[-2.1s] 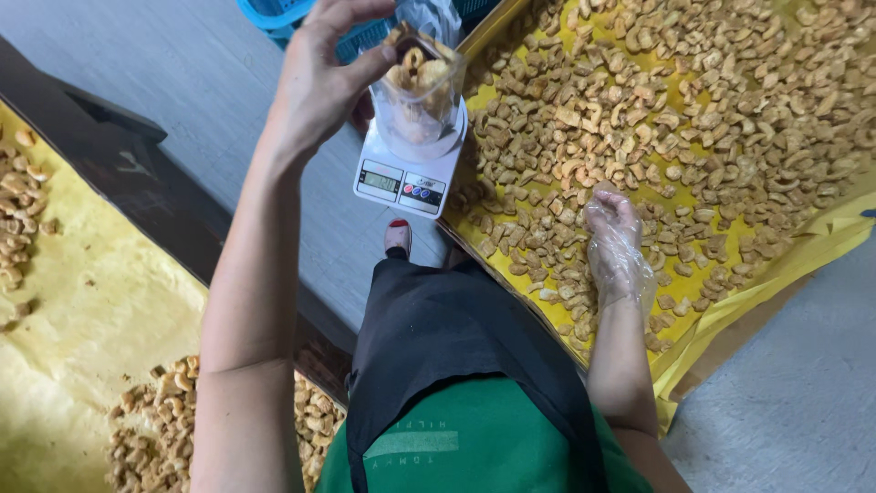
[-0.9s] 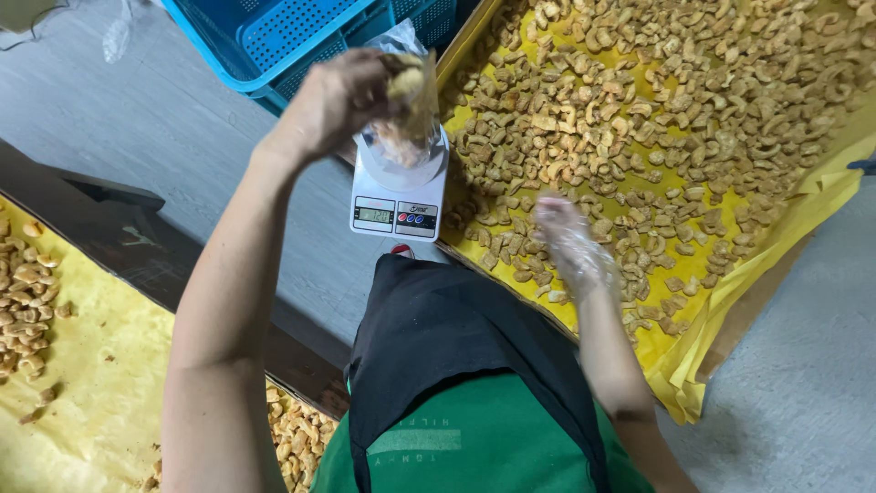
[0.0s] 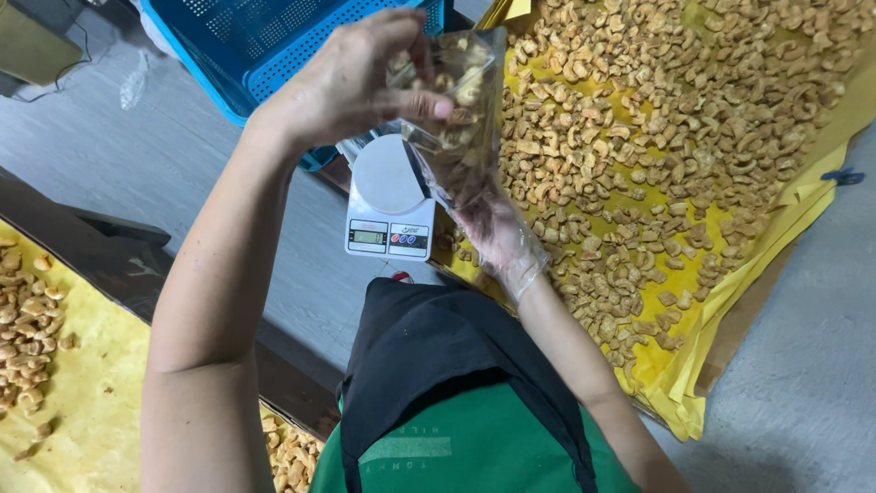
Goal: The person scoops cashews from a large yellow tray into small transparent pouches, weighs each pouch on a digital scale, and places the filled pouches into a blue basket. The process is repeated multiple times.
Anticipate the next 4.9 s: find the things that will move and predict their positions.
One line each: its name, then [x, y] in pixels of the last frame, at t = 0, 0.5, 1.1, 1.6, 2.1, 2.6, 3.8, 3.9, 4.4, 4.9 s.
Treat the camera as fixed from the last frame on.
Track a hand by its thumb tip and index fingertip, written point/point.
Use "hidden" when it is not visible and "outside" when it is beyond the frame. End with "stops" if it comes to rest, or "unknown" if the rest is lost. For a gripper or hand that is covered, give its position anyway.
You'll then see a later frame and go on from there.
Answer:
clear stand-up pouch: [454, 116] [463, 254] [435, 251] [431, 260] [434, 258] [208, 2] [317, 112] [306, 97] stops
clear stand-up pouch: hidden hidden hidden hidden hidden hidden [382, 159] [382, 159] [385, 170] [354, 161]
left hand: [443, 110]/[417, 79] [460, 196]/[447, 183] [413, 188]/[417, 157] [426, 205]/[420, 192] [380, 222]/[359, 217] [206, 64]/[226, 24] [336, 95]/[318, 101] [317, 71]/[321, 97] [384, 168]/[379, 175] [340, 165]/[347, 166]
right hand: [484, 185]/[473, 164] [497, 205]/[484, 180] [461, 178]/[449, 170] [450, 180]/[442, 174] [452, 191]/[441, 192] [465, 90]/[460, 85] [482, 194]/[491, 183] [469, 175]/[482, 156] [407, 138]/[410, 132] [392, 132]/[390, 131]

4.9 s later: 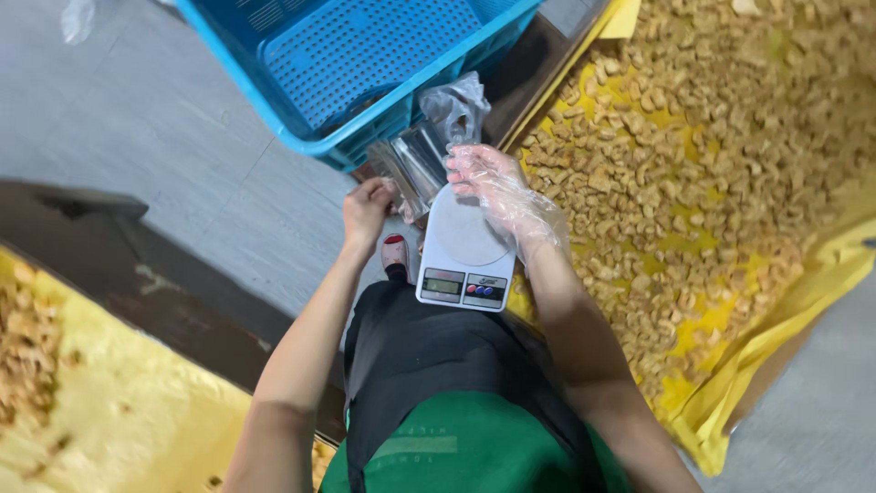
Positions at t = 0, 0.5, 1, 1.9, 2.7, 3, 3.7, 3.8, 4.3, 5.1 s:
clear stand-up pouch: [404, 175] [337, 301] [257, 434] outside outside outside outside outside outside outside
left hand: [391, 182]/[395, 180] [362, 302]/[362, 309] [308, 469]/[287, 463] outside outside outside outside outside outside outside
right hand: [462, 159]/[454, 152] [346, 321]/[356, 310] [306, 465]/[314, 449] outside outside outside outside outside outside outside

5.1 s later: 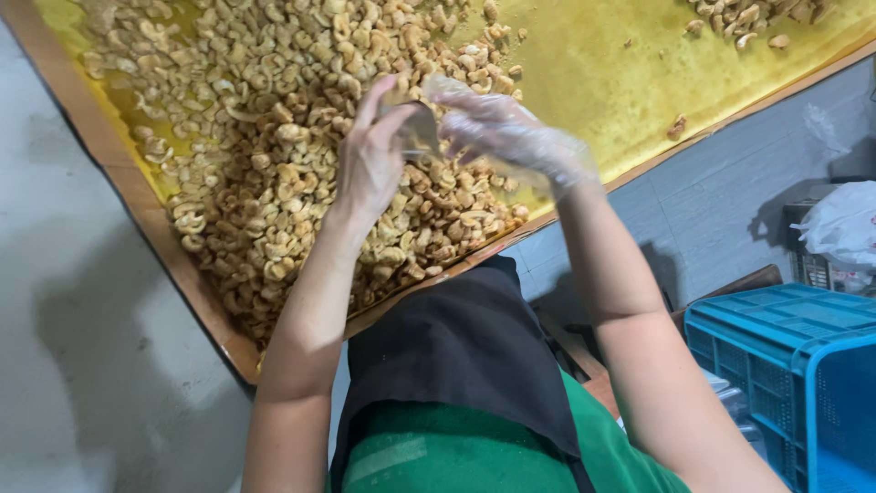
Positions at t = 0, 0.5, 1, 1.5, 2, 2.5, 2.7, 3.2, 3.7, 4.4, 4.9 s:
clear stand-up pouch: [416, 131] [331, 189] [317, 214] [359, 201] [417, 160] [417, 158] [406, 169] [332, 196] [361, 179] [346, 204] [413, 164]
handful of cashews: hidden hidden [449, 180] [433, 143] [431, 127] hidden hidden hidden hidden hidden hidden
handful of cashews: hidden hidden hidden hidden hidden hidden hidden hidden hidden [447, 164] [436, 126]
left hand: [395, 131]/[410, 103] [306, 215]/[308, 182] [300, 240]/[295, 192] [366, 222]/[351, 174] [430, 192]/[384, 137] [430, 179]/[388, 125] [406, 189]/[391, 146] [325, 222]/[309, 176] [345, 205]/[336, 160] [334, 231]/[317, 179] [421, 192]/[382, 142]
right hand: [454, 131]/[438, 108] [489, 123]/[489, 142] [455, 131]/[449, 142] [475, 97]/[427, 106] [470, 99]/[442, 94] [441, 90]/[443, 84] [496, 59]/[491, 63] [400, 112]/[410, 93] [520, 145]/[521, 144] [476, 125]/[461, 141] [497, 94]/[444, 85]

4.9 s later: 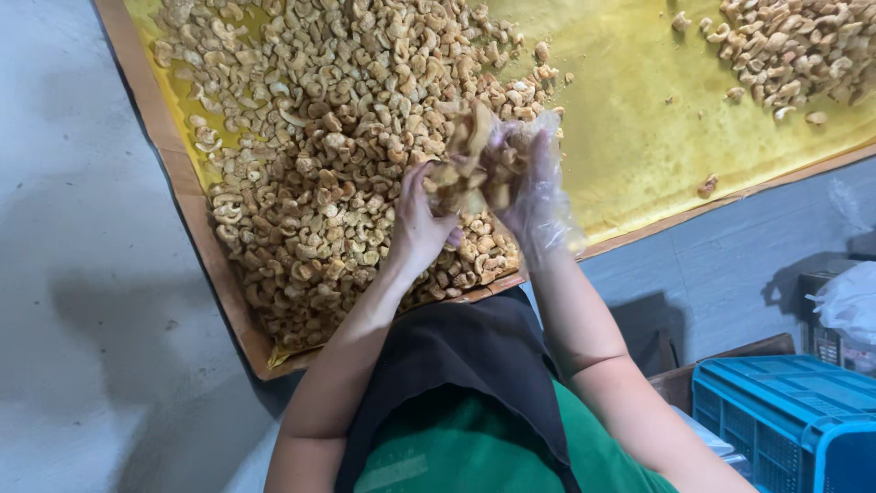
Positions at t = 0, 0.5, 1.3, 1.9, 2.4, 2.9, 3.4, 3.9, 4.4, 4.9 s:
clear stand-up pouch: [453, 188] [457, 188] [383, 162] [379, 172] [442, 173] [481, 173] [465, 168] [455, 162] [487, 200] [652, 401]
handful of cashews: hidden hidden hidden [511, 168] [551, 167] [510, 145] hidden hidden hidden hidden
left hand: [457, 216]/[426, 163] [456, 209]/[435, 162] [372, 178]/[369, 125] [367, 192]/[364, 148] [435, 191]/[442, 138] [462, 200]/[475, 147] [453, 183]/[462, 134] [446, 172]/[458, 125] [461, 213]/[494, 170] [630, 386]/[673, 391]
right hand: [552, 137]/[497, 120] [497, 140]/[509, 119] [578, 92]/[589, 86] [498, 169]/[522, 138] [522, 168]/[533, 159] [525, 146]/[536, 122] [549, 144]/[570, 117] [593, 159]/[611, 141] [568, 232]/[585, 218] [648, 439]/[665, 444]

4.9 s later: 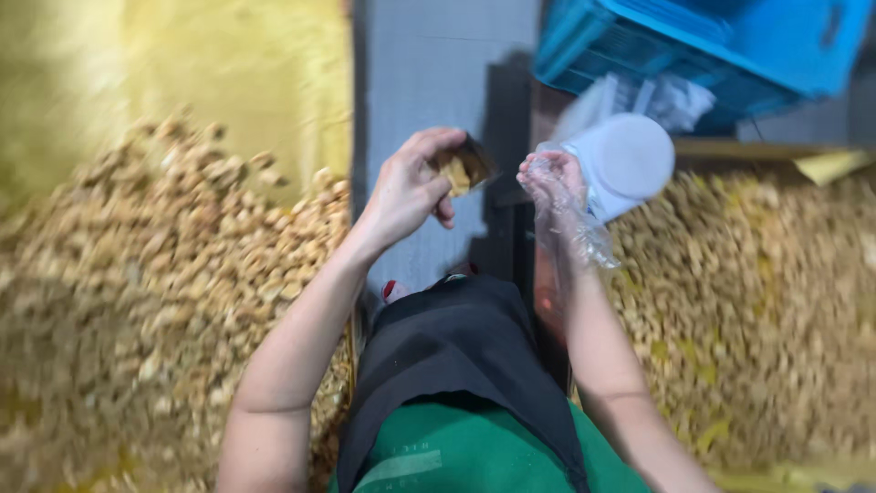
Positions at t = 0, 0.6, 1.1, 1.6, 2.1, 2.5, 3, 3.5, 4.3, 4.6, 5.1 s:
clear stand-up pouch: [460, 168] [683, 144] [718, 146] [702, 144] [716, 145] [740, 146] [691, 207] [607, 241] [619, 237] [597, 228] [590, 232]
left hand: [437, 186]/[458, 143] [687, 116]/[725, 88] [767, 119]/[738, 109] [679, 171]/[705, 133] [782, 36]/[777, 38] [836, 104]/[808, 78] [758, 167]/[748, 148] [653, 191]/[642, 174] [697, 187]/[715, 173] [677, 189]/[677, 172] [604, 151]/[579, 128]
right hand: [535, 170]/[547, 153] [676, 253]/[688, 247] [664, 238]/[676, 232] [664, 234]/[674, 233] [689, 236]/[674, 218] [684, 222]/[664, 198] [692, 241]/[698, 227] [695, 207]/[696, 197] [699, 204]/[680, 195] [682, 188]/[670, 181] [693, 201]/[678, 191]

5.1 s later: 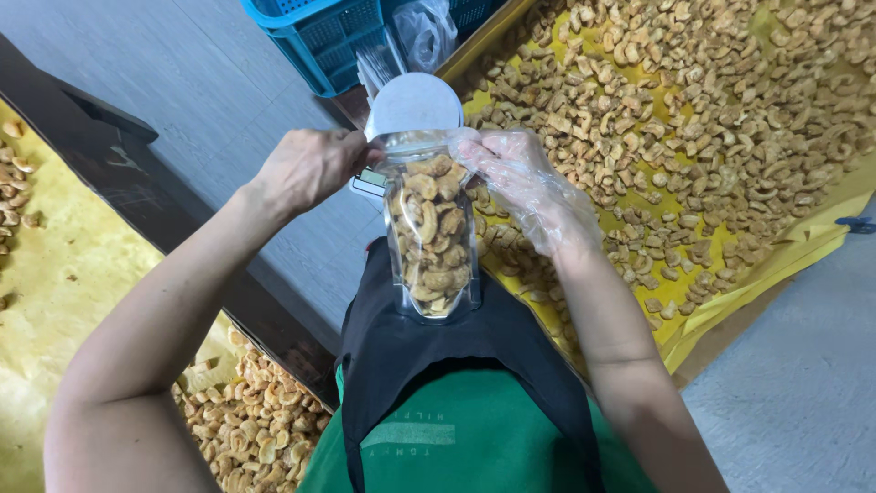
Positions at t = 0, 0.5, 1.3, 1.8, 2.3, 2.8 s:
clear stand-up pouch: [430, 226] [359, 141] [408, 22] [388, 13] [388, 13] hidden
clear stand-up pouch: hidden hidden [391, 75] [391, 75] [400, 98] [353, 83]
left hand: [380, 158]/[352, 153] [321, 75]/[347, 63] [408, 26]/outside outside/[393, 3] [405, 102]/[396, 110] [337, 73]/[338, 79]
right hand: [460, 149]/[451, 143] [448, 39]/[434, 45] [492, 56]/[499, 70] [479, 42]/[481, 53] [455, 46]/[448, 56] [454, 51]/[444, 60]

